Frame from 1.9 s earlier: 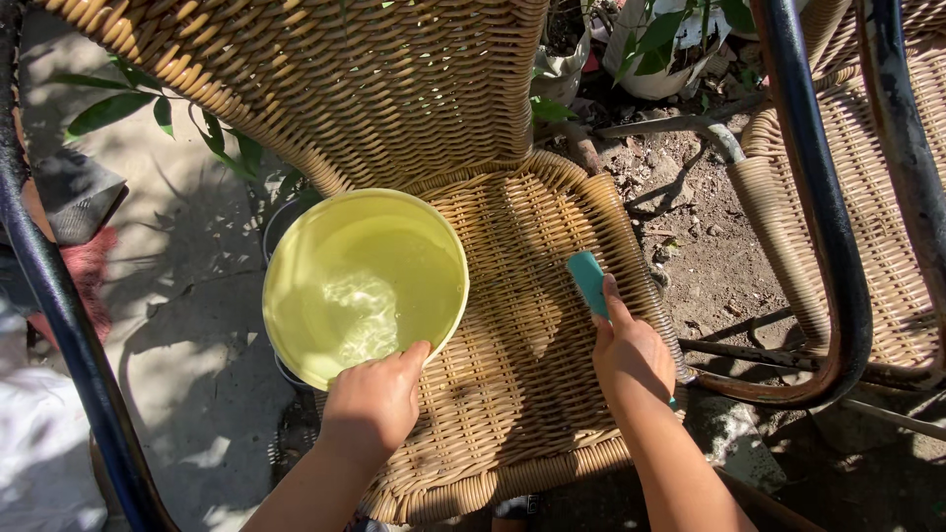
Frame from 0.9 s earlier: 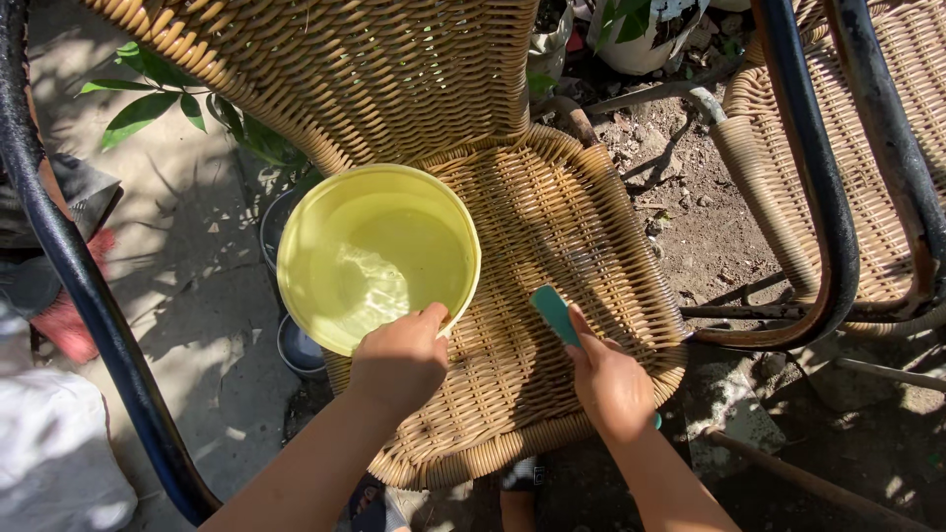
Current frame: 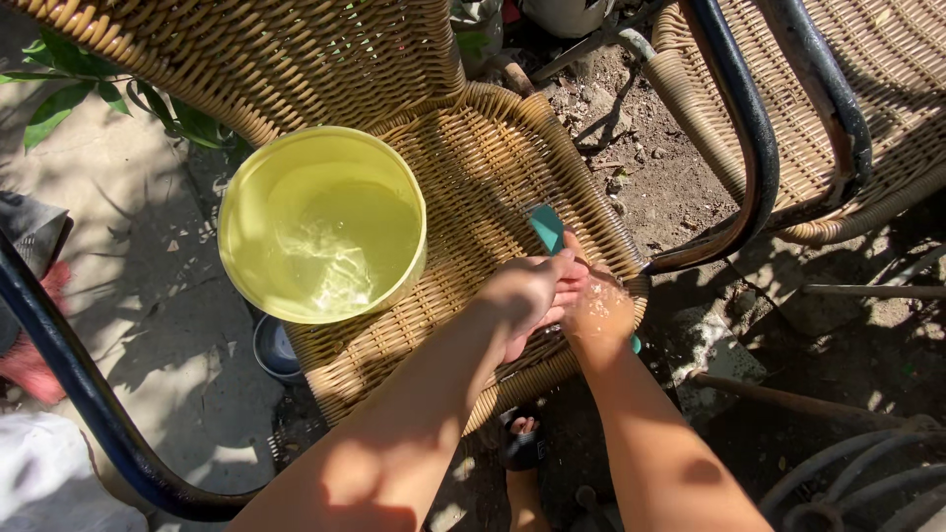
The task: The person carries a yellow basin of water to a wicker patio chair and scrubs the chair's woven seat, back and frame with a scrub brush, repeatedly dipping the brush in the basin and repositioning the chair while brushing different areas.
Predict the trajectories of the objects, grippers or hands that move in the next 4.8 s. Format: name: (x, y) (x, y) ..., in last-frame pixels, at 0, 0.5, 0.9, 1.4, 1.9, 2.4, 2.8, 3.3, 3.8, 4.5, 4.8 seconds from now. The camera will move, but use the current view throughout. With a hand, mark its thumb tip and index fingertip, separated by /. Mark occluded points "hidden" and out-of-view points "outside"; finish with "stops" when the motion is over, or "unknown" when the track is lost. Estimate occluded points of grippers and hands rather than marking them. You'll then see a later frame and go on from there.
teal scrub brush: (560, 251) (496, 346) (460, 385) (439, 409) (536, 372) (570, 378) (642, 334) (630, 349) (538, 356) (629, 276) (588, 242)
left hand: (567, 244)/(583, 263) (418, 295)/(395, 279) (390, 290)/(396, 278) (389, 292)/(398, 280) (395, 289)/(394, 279) (396, 291)/(396, 281) (396, 287)/(398, 275) (396, 286)/(396, 276) (354, 226)/(374, 239) (535, 281)/(519, 262) (490, 353)/(476, 300)
right hand: (602, 269)/(591, 232) (514, 356)/(505, 314) (468, 401)/(475, 356) (453, 420)/(455, 373) (535, 392)/(538, 349) (564, 398)/(569, 352) (623, 365)/(626, 322) (615, 371)/(623, 326) (540, 365)/(537, 319) (622, 291)/(635, 247) (585, 245)/(598, 217)

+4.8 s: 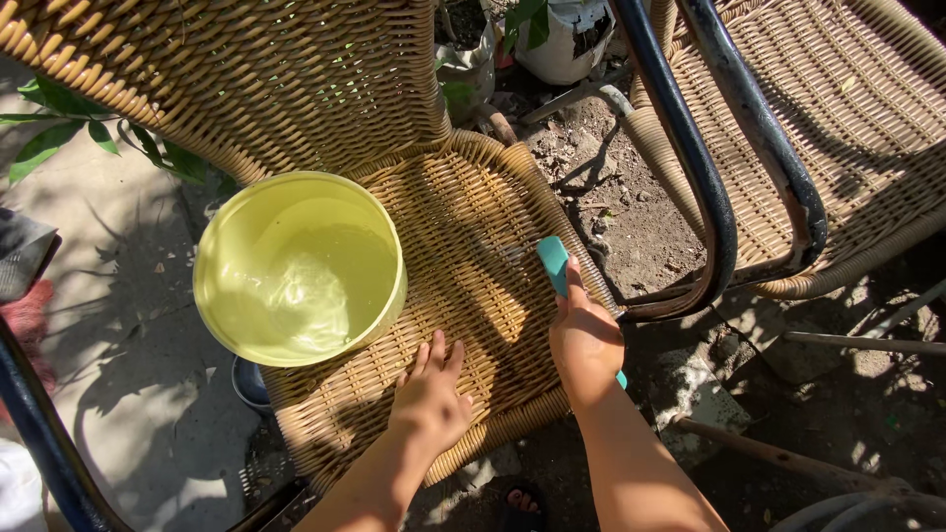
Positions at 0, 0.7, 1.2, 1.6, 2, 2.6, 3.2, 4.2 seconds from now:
yellow plastic basin: (300, 269) (300, 269) (306, 261) (309, 259) (313, 261) (325, 256) (445, 250) (500, 261)
teal scrub brush: (566, 287) (542, 302) (545, 328) (400, 450) (458, 459) (443, 451) (548, 393) (341, 398)
left hand: (464, 396)/(454, 342) (426, 375)/(428, 351) (349, 356)/(343, 357) (350, 349)/(347, 350) (350, 349)/(352, 349) (358, 350)/(372, 346) (464, 356)/(478, 353) (350, 388)/(351, 386)
right hand: (562, 290)/(576, 263) (531, 325)/(542, 291) (541, 346)/(544, 306) (419, 468)/(405, 420) (472, 471)/(455, 423) (454, 463)/(426, 438) (543, 411)/(516, 374) (461, 289)/(456, 286)

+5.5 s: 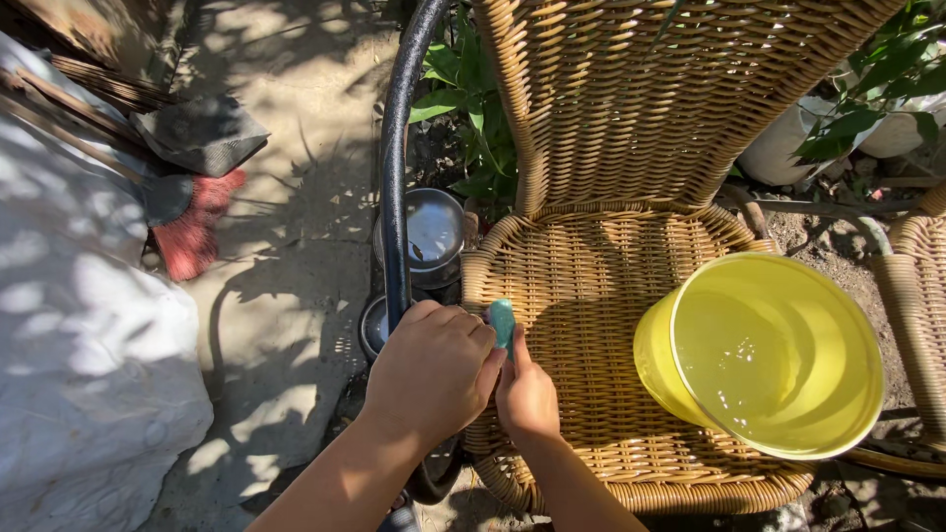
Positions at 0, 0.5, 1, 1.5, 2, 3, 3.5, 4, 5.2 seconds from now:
teal scrub brush: (506, 343) (481, 342) (502, 247) (506, 261) (495, 283) (501, 354) (506, 365) (477, 424) (634, 438)
left hand: (495, 354)/(482, 349) (481, 362)/(476, 360) (471, 351)/(467, 353) (477, 353)/(471, 356) (478, 362)/(474, 363) (472, 362)/(470, 362) (478, 374)/(474, 372) (476, 393)/(481, 388) (466, 386)/(468, 397)
right hand: (505, 363)/(521, 326) (488, 377)/(494, 335) (504, 262)/(510, 226) (514, 278)/(517, 239) (520, 297)/(514, 261) (512, 375)/(525, 340) (512, 384)/(524, 350) (478, 437)/(480, 391) (618, 447)/(639, 406)

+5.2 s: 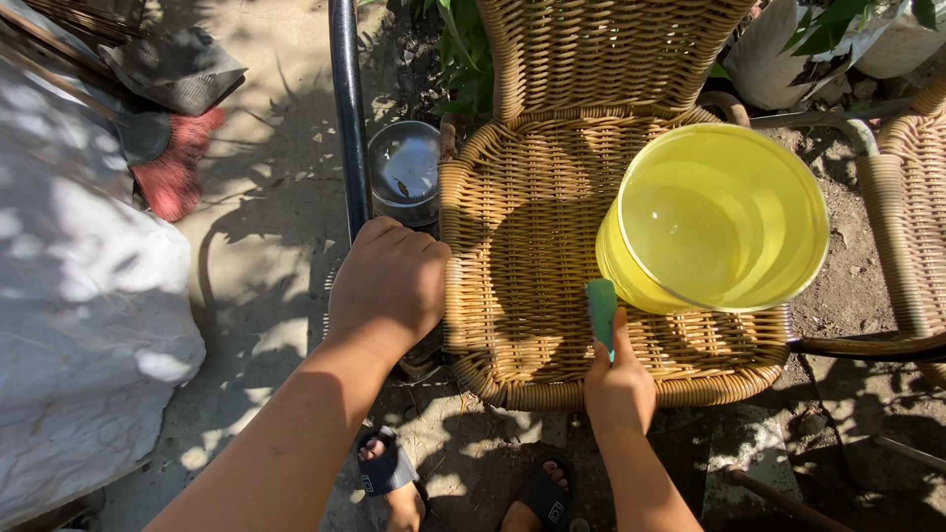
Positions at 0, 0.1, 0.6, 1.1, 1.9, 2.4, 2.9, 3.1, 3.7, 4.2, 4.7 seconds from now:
yellow plastic basin: (712, 220) (712, 220) (712, 220) (712, 220) (717, 221) (697, 217) (640, 277) (612, 302) (546, 323) (564, 310) (578, 305)
teal scrub brush: (606, 332) (535, 335) (655, 384) (714, 408) (572, 430) (609, 421) (828, 354) (644, 325) (611, 275) (612, 248) (582, 204)
left hand: (429, 261)/(433, 274) (430, 260)/(435, 271) (481, 290)/(480, 298) (563, 337)/(556, 332) (683, 254)/(639, 253) (643, 274)/(652, 287) (582, 331)/(575, 346) (546, 351)/(551, 354) (473, 342)/(469, 322) (484, 282)/(484, 225) (492, 278)/(496, 224)
right hand: (590, 342)/(612, 303) (532, 356)/(547, 318) (635, 401)/(654, 360) (690, 423)/(706, 383) (580, 445)/(580, 395) (624, 439)/(639, 390) (781, 365)/(833, 320) (656, 326)/(652, 305) (647, 303)/(620, 273) (642, 258)/(647, 228) (602, 214)/(601, 184)

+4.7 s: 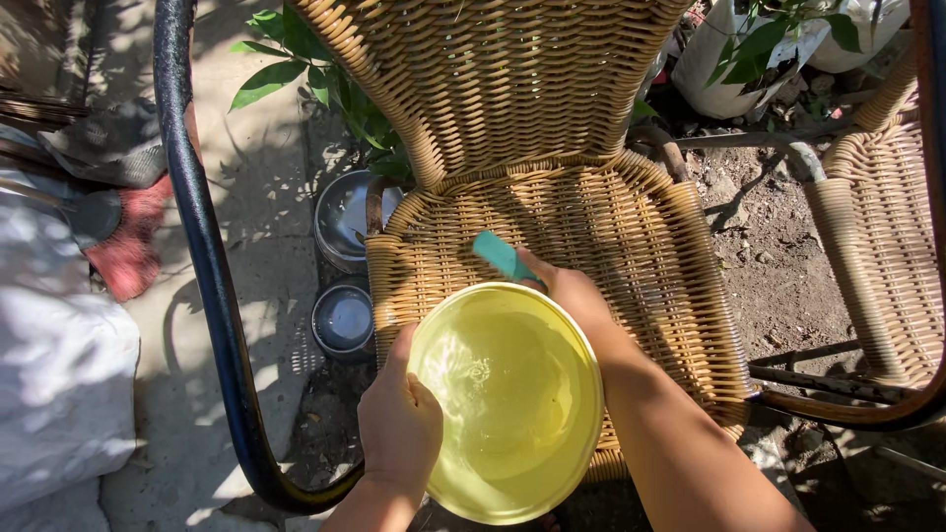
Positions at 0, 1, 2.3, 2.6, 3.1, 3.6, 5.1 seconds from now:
yellow plastic basin: (504, 402) (509, 379) (514, 347) (517, 288) (519, 276) (523, 274) (508, 212)
teal scrub brush: (517, 267) (553, 201) (514, 118) outside (474, 63) (458, 94) (508, 277)
left hand: (412, 378)/(410, 319) (417, 366)/(411, 315) (425, 333)/(427, 329) (433, 283)/(435, 293) (433, 287)/(413, 256) (433, 290)/(420, 264) (336, 60)/(318, 10)
right hand: (539, 277)/(536, 243) (572, 212)/(550, 184) (561, 113)/(519, 89) (577, 5)/outside (512, 70)/(507, 54) (499, 99)/(489, 80) (537, 273)/(531, 276)

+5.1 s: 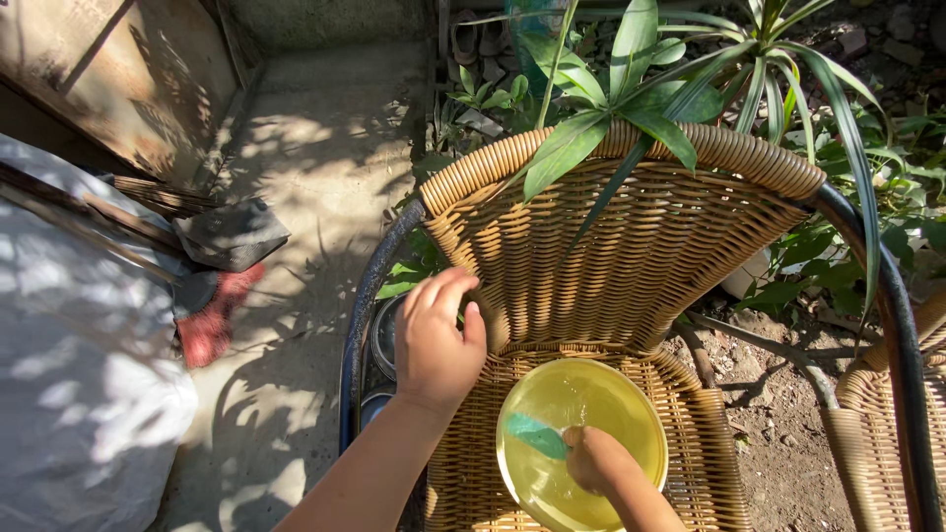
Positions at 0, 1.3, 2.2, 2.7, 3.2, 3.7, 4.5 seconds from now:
teal scrub brush: (551, 443) (577, 149) (448, 196) (641, 165) (610, 165) (661, 174) (719, 281)
left hand: (471, 309)/(466, 277) (413, 242)/(403, 217) (406, 233)/(403, 220) (407, 233)/(402, 214) (411, 232)/(398, 213) (411, 237)/(392, 212) (427, 255)/(396, 225)
right hand: (579, 447)/(571, 445) (541, 187)/(536, 214) (441, 235)/(459, 246) (607, 183)/(608, 208) (604, 199)/(614, 214) (658, 204)/(672, 224) (703, 300)/(706, 319)

